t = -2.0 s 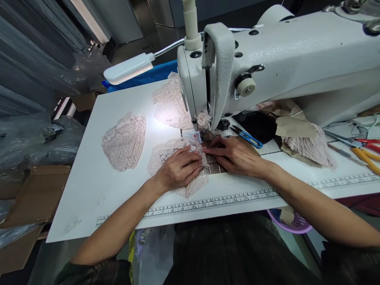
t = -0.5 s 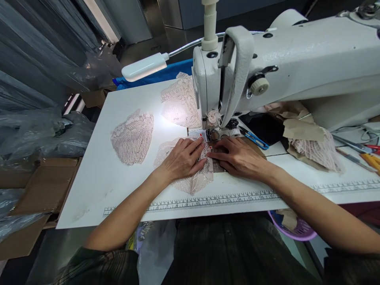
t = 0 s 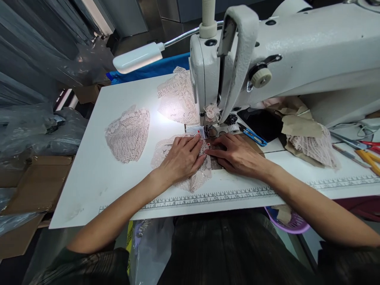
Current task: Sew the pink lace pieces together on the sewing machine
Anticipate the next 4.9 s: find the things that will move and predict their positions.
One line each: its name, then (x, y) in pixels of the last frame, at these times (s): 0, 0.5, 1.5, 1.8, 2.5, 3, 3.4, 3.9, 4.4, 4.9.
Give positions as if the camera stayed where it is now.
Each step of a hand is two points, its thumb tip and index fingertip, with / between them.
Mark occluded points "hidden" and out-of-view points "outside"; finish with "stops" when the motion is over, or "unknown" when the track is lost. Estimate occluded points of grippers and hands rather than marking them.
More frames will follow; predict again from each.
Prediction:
pink lace piece: (183, 161) (181, 154) (182, 152) (182, 151) (182, 148) stops
left hand: (205, 156)/(204, 143) (202, 152)/(206, 140) (204, 153)/(206, 140) (204, 151)/(207, 139) (204, 144)/(202, 130) (206, 159)/(205, 158) (206, 160)/(206, 159) (205, 155)/(205, 155) (206, 159)/(206, 159) (206, 164)/(207, 161)
right hand: (217, 157)/(205, 155) (215, 155)/(206, 152) (216, 154)/(205, 151) (216, 153)/(205, 149) (224, 141)/(218, 140) (227, 140)/(220, 139) (226, 141)/(218, 140) (220, 148)/(208, 140) (218, 151)/(206, 146) (219, 152)/(207, 148)

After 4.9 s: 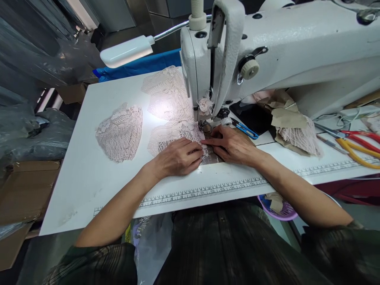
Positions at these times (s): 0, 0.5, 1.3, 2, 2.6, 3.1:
pink lace piece: (178, 142) (178, 142) (175, 135) (173, 131) (171, 125) (170, 123)
left hand: (202, 159)/(202, 156) (201, 161)/(202, 157) (198, 152)/(202, 148) (195, 144)/(200, 139) (194, 139)/(199, 133) (191, 136)/(198, 131)
right hand: (214, 146)/(201, 143) (213, 147)/(201, 143) (210, 142)/(201, 134) (211, 142)/(202, 136) (214, 137)/(208, 138) (213, 131)/(220, 136)

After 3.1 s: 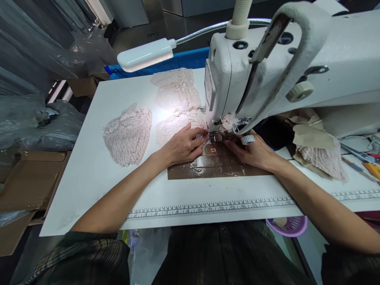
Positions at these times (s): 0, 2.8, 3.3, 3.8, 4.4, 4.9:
pink lace piece: (182, 130) (181, 133) (177, 121) (179, 125) stops
left hand: (202, 145)/(210, 140) (186, 130)/(179, 129) (145, 126)/(146, 112) (169, 152)/(167, 146) (179, 162)/(175, 167) (180, 162)/(175, 156)

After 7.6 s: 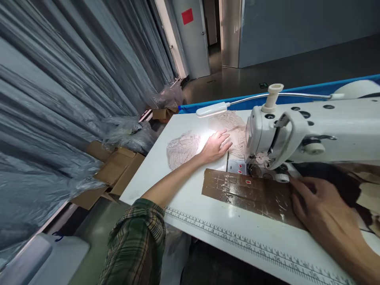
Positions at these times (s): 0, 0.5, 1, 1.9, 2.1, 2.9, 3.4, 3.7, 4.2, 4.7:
pink lace piece: hidden (182, 153) (181, 153) (229, 208) (230, 210) (224, 209) (231, 212) (249, 204) (249, 206) (263, 204)
left hand: (229, 144)/(232, 139) (179, 158)/(177, 161) (181, 155)/(179, 161) (228, 192)/(223, 188) (229, 195)/(222, 193) (228, 188)/(222, 193) (236, 190)/(230, 191) (213, 175)/(213, 168) (236, 185)/(233, 182) (239, 187)/(241, 180)
right hand: (293, 194)/(286, 178) (281, 199)/(279, 184) (276, 203)/(270, 189) (277, 203)/(267, 193) (264, 201)/(257, 186) (234, 201)/(233, 204) (246, 206)/(235, 194) (272, 198)/(260, 182) (258, 201)/(262, 198) (275, 181)/(275, 186)

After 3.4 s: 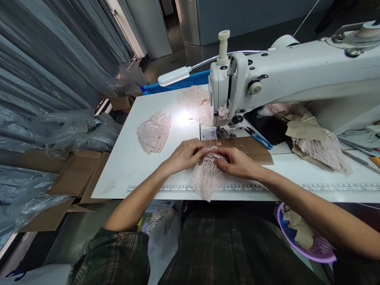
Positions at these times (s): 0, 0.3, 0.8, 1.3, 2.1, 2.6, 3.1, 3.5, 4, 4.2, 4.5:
pink lace piece: (207, 171) (221, 161) (221, 161) (229, 155) (202, 161) (199, 164) (197, 160) (198, 158) (199, 158) (199, 153) (201, 150)
left hand: (208, 151)/(204, 154) (187, 146)/(187, 140) (208, 148)/(205, 147) (210, 148)/(212, 143) (201, 129)/(201, 142) (204, 137)/(203, 136) (202, 118)/(197, 120) (200, 113)/(202, 110) (206, 170)/(211, 145) (201, 181)/(207, 168) (206, 166)/(208, 163)
right hand: (218, 162)/(209, 157) (236, 150)/(227, 142) (226, 154)/(229, 153) (236, 132)/(237, 139) (191, 142)/(195, 152) (213, 174)/(204, 164) (213, 167)/(202, 160) (218, 162)/(206, 154) (221, 163)/(207, 158) (231, 147)/(217, 143) (229, 146)/(217, 146)

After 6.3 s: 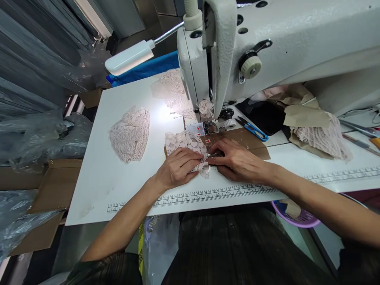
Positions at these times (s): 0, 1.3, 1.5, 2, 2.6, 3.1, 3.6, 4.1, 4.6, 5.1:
left hand: (202, 171)/(202, 165) (203, 173)/(206, 168) (206, 181)/(204, 163) (202, 160)/(201, 144) (203, 159)/(201, 142) (200, 152)/(204, 136) stops
right hand: (217, 165)/(205, 164) (218, 157)/(204, 153) (218, 159)/(203, 155) (218, 159)/(204, 155) (217, 160)/(204, 154) (217, 155)/(204, 148) stops

